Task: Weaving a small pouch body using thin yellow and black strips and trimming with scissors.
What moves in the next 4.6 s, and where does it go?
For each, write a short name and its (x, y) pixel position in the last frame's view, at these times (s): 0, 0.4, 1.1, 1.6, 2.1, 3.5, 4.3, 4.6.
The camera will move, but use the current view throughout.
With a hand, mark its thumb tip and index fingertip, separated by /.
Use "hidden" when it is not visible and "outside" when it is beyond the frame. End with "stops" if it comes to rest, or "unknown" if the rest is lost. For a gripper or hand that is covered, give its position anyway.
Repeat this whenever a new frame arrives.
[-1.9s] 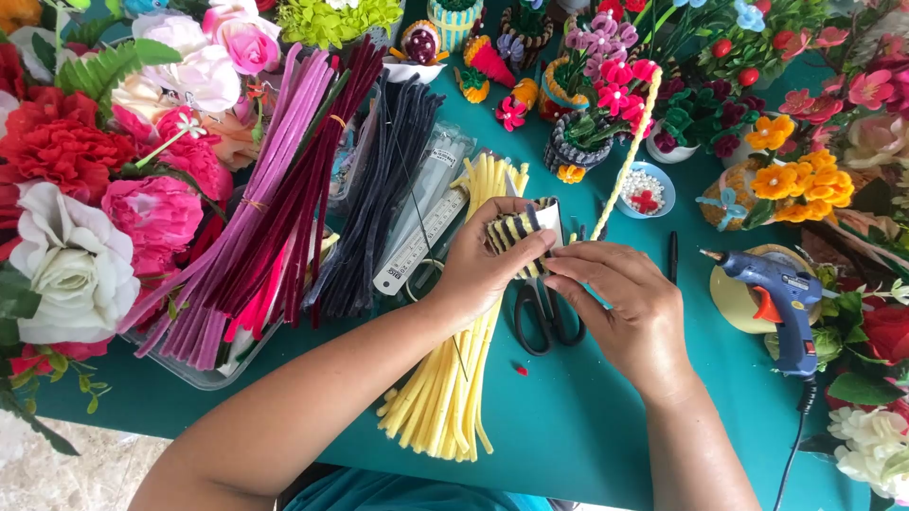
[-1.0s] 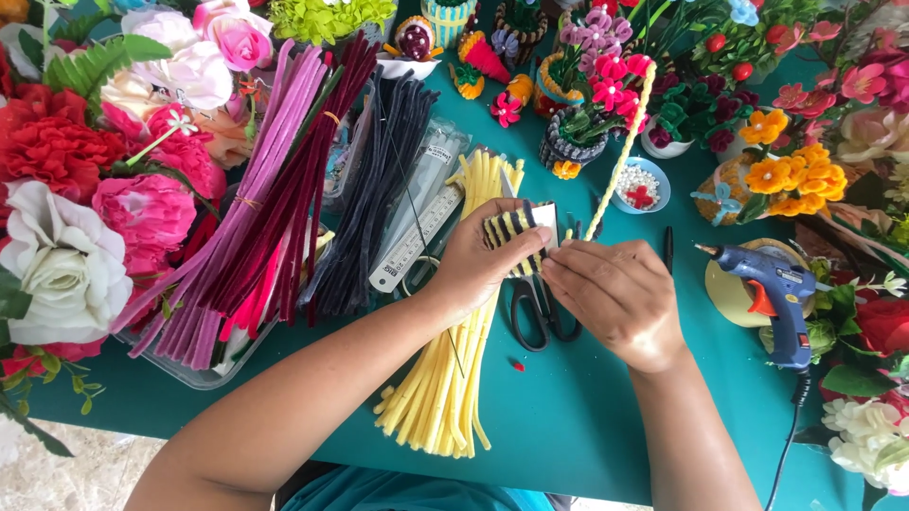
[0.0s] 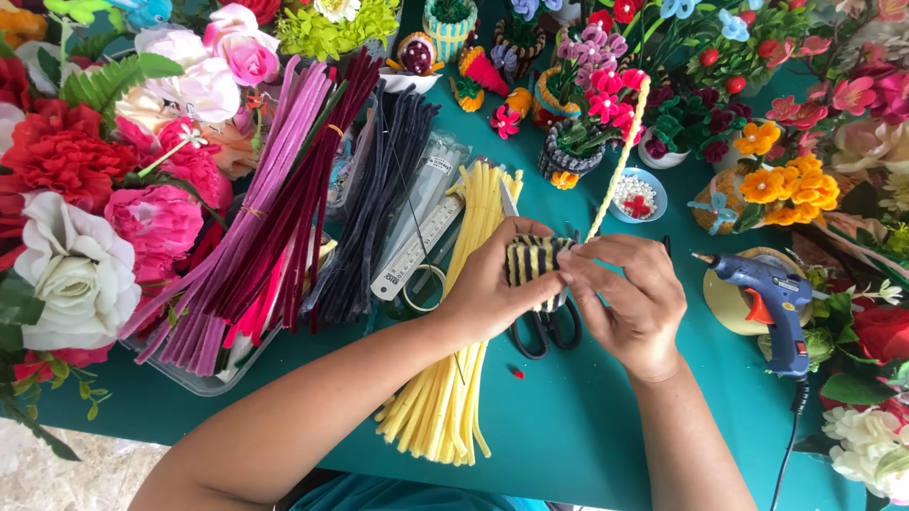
small yellow and black striped pouch body: (537, 267) (538, 264) (542, 255) (541, 251) (527, 234) (526, 237) (489, 204) (488, 208)
twisted yellow pipe cleaner: (622, 162) (622, 162) (622, 162) (622, 162) (622, 162) (639, 179) (524, 250) (520, 252)
left hand: (558, 281)/(543, 239) (559, 286)/(546, 228) (551, 278)/(560, 217) (545, 260)/(570, 245) (562, 275)/(493, 157) (538, 245)/(524, 201) (515, 216)/(476, 188) (519, 220)/(478, 194)
right hand: (569, 265)/(564, 263) (563, 267)/(564, 257) (557, 288)/(563, 276) (556, 278)/(566, 230) (598, 254)/(593, 218) (624, 202)/(626, 199) (538, 275)/(529, 241) (531, 278)/(518, 246)

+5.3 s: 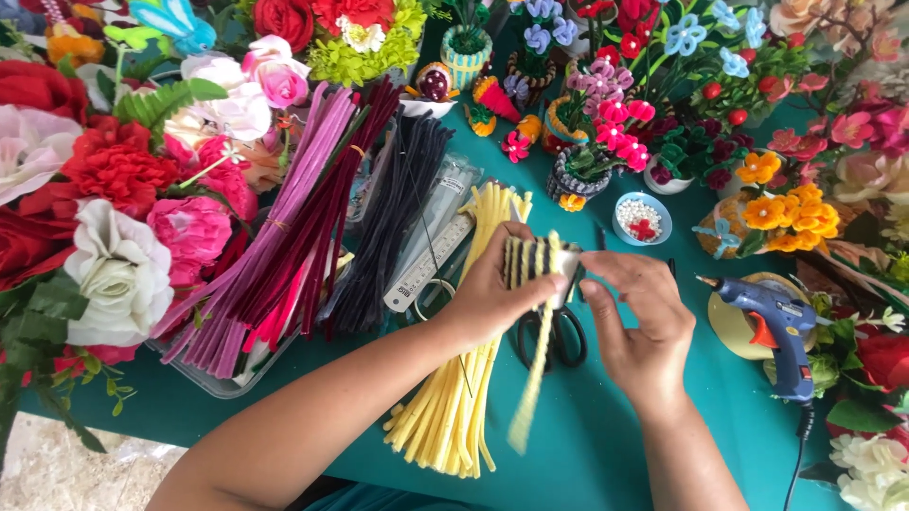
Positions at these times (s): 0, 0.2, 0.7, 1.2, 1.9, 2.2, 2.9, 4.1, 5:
small yellow and black striped pouch body: (538, 268) (548, 282) (551, 282) (557, 285) (554, 284) (554, 283) (553, 279) (528, 239) (483, 232)
twisted yellow pipe cleaner: (541, 345) (551, 361) (554, 353) (557, 358) (552, 358) (551, 357) (529, 372) (548, 271) (575, 174)
black-handled scissors: (547, 321) (547, 321) (547, 321) (547, 321) (547, 321) (547, 321) (547, 321) (547, 321) (575, 335)
left hand: (564, 293)/(538, 249) (570, 311)/(550, 265) (570, 316)/(550, 273) (575, 318)/(553, 269) (571, 319)/(551, 266) (569, 317)/(549, 266) (571, 318)/(546, 266) (541, 251)/(504, 226) (490, 230)/(475, 207)
right hand: (588, 277)/(584, 263) (578, 286)/(578, 273) (579, 289)/(580, 266) (581, 290)/(591, 263) (575, 292)/(581, 264) (579, 292)/(586, 273) (575, 300)/(579, 291) (567, 281)/(553, 271) (583, 377)/(582, 395)

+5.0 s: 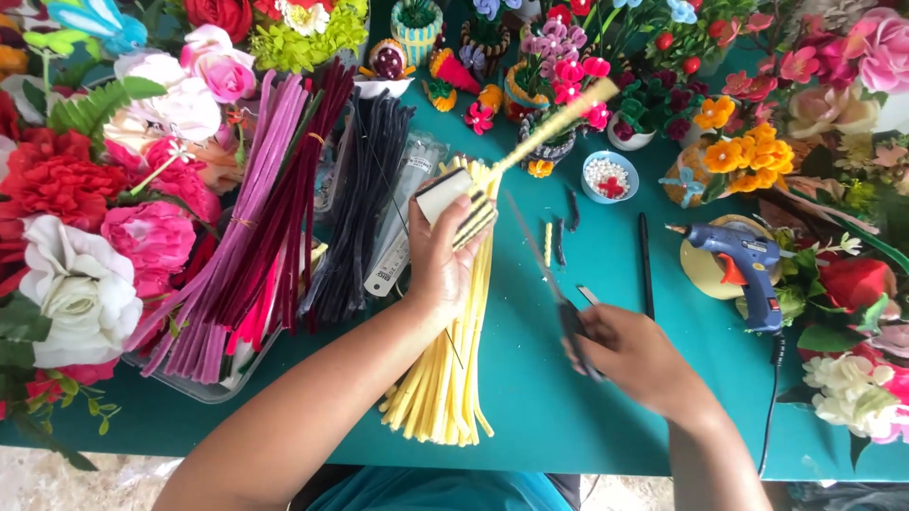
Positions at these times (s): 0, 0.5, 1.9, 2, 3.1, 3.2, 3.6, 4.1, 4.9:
small yellow and black striped pouch body: (456, 206) (499, 229) (498, 228) (499, 228) (491, 239) (492, 240) (510, 246) (525, 254) (537, 269)
twisted yellow pipe cleaner: (540, 136) (611, 216) (596, 217) (598, 216) (550, 189) stops
black-handled scissors: (557, 295) (566, 299) (554, 293) (554, 295) (543, 318) stops
left hand: (462, 203)/(446, 182) (514, 240)/(492, 204) (515, 241)/(494, 205) (515, 243)/(495, 204) (521, 262)/(477, 212) (525, 265)/(479, 217) (544, 271)/(496, 222) (552, 290)/(531, 228) (547, 300)/(530, 215)
right hand: (570, 336)/(571, 353) (572, 383)/(539, 336) (540, 335)/(541, 352) (538, 337)/(536, 353) (550, 283)/(556, 265) (543, 281)/(552, 256) (547, 265)/(551, 254) (551, 271)/(538, 272) (554, 305)/(558, 237)

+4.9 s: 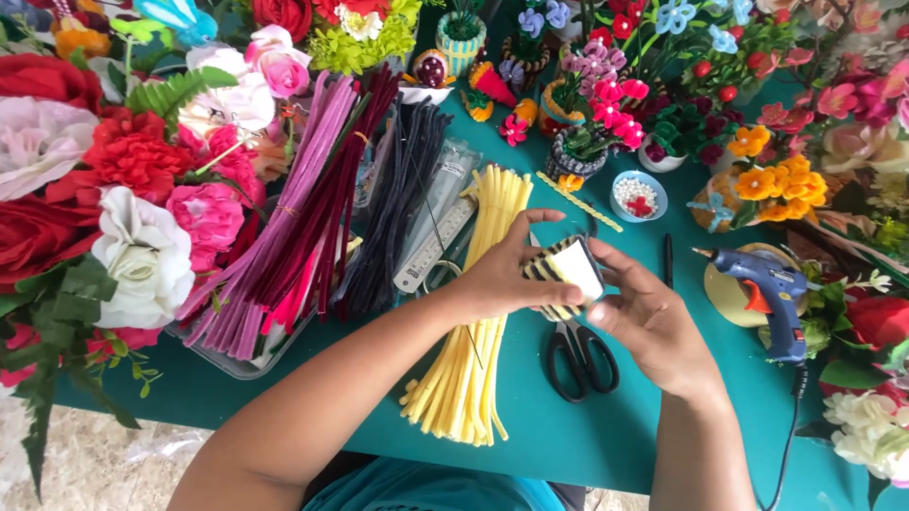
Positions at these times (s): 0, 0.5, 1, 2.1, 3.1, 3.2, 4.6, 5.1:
small yellow and black striped pouch body: (562, 277) (567, 255) (574, 275) (576, 213) (561, 214) (561, 214) (528, 235) (531, 239)
dark gray-black pipe cleaner: hidden hidden hidden hidden hidden hidden (602, 272) (577, 273)
left hand: (576, 305)/(562, 223) (581, 312)/(576, 232) (577, 305)/(587, 235) (546, 278)/(548, 259) (562, 316)/(552, 292) (563, 310)/(549, 291) (554, 250)/(535, 193) (544, 244)/(534, 191)
right hand: (579, 312)/(588, 246) (558, 342)/(609, 245) (556, 325)/(613, 238) (555, 233)/(606, 189) (392, 258)/(397, 258) (396, 232)/(387, 232) (585, 251)/(581, 268) (567, 271)/(566, 257)

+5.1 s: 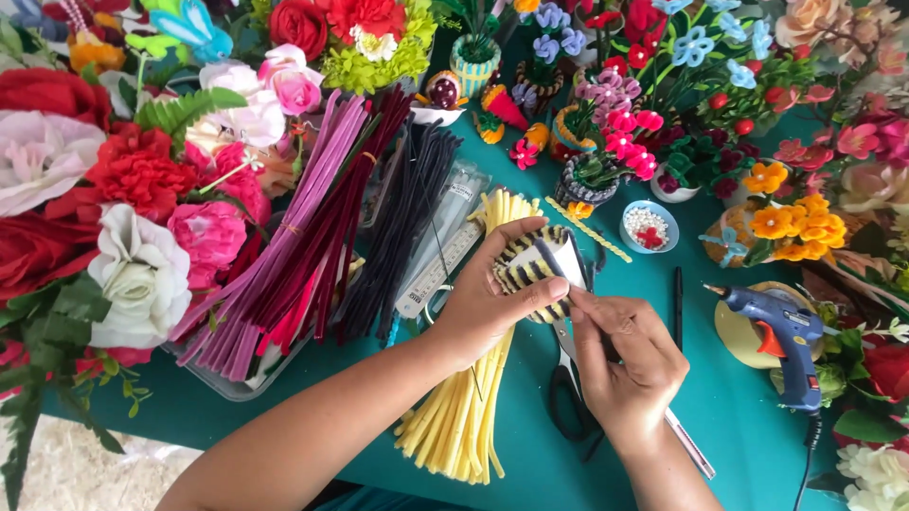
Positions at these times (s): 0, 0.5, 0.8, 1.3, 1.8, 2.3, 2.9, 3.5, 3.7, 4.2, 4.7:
small yellow and black striped pouch body: (541, 273) (534, 272) (504, 241) (529, 277) (533, 296) (531, 284) (531, 275) (508, 237) (505, 237) (524, 241) (497, 224)
dark gray-black pipe cleaner: (589, 315) (579, 317) (554, 310) (565, 368) (570, 385) (573, 381) (560, 381) (567, 310) (565, 302) (567, 277) (604, 238)
left hand: (556, 285)/(547, 225) (548, 279)/(542, 224) (509, 243)/(508, 194) (541, 280)/(553, 238) (547, 300)/(562, 248) (554, 323)/(555, 241) (555, 323)/(552, 237) (515, 250)/(512, 187) (512, 241)/(509, 185) (519, 251)/(521, 190) (514, 248)/(491, 194)
right hand: (578, 312)/(578, 298) (562, 321)/(570, 297) (561, 339)/(562, 316) (583, 320)/(583, 301) (561, 278)/(535, 254) (560, 298)/(544, 292) (559, 293)/(555, 300) (561, 297)/(582, 271) (551, 310)/(564, 282) (574, 287)/(567, 269) (577, 376)/(581, 356)

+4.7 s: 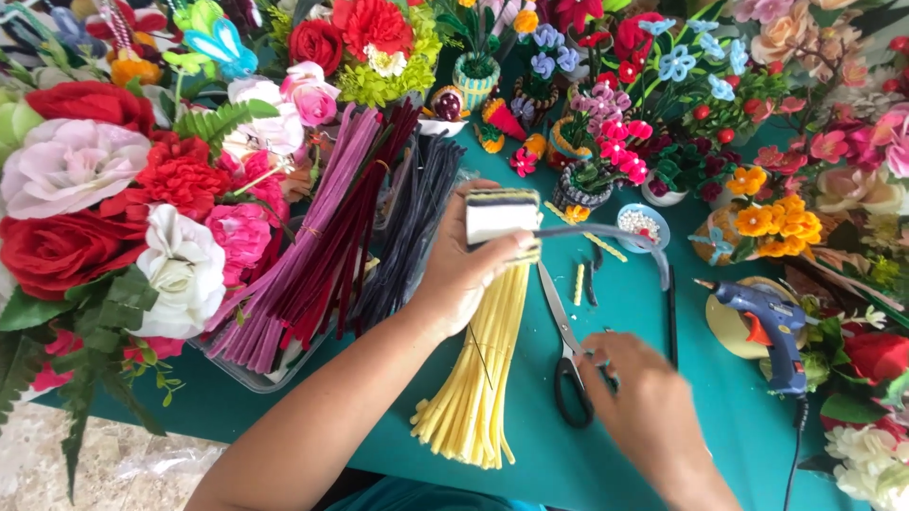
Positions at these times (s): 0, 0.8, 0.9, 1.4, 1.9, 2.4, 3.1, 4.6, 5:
small yellow and black striped pouch body: (503, 223) (488, 219) (497, 226) (532, 263) (532, 261) (524, 252) (526, 262) (573, 315) (522, 248)
black-handled scissors: (571, 345) (637, 370) (633, 371) (587, 334) (585, 335) (578, 339) (582, 351) stops
dark gray-black pipe cleaner: (604, 230) (617, 187) (623, 205) (633, 274) (637, 273) (628, 299) stops
left hand: (522, 241)/(499, 193) (508, 232)/(473, 190) (519, 245)/(485, 198) (554, 286)/(531, 230) (552, 281)/(531, 229) (544, 272)/(522, 223) (555, 290)/(518, 235) (585, 362)/(588, 292) (548, 273)/(524, 227)
right hand: (580, 363)/(584, 345) (631, 449)/(596, 411) (627, 455)/(582, 409) (582, 418)/(541, 370) (571, 401)/(551, 387) (554, 377)/(552, 391) (587, 360)/(591, 342) (594, 360)/(583, 337) (626, 263)/(617, 254)

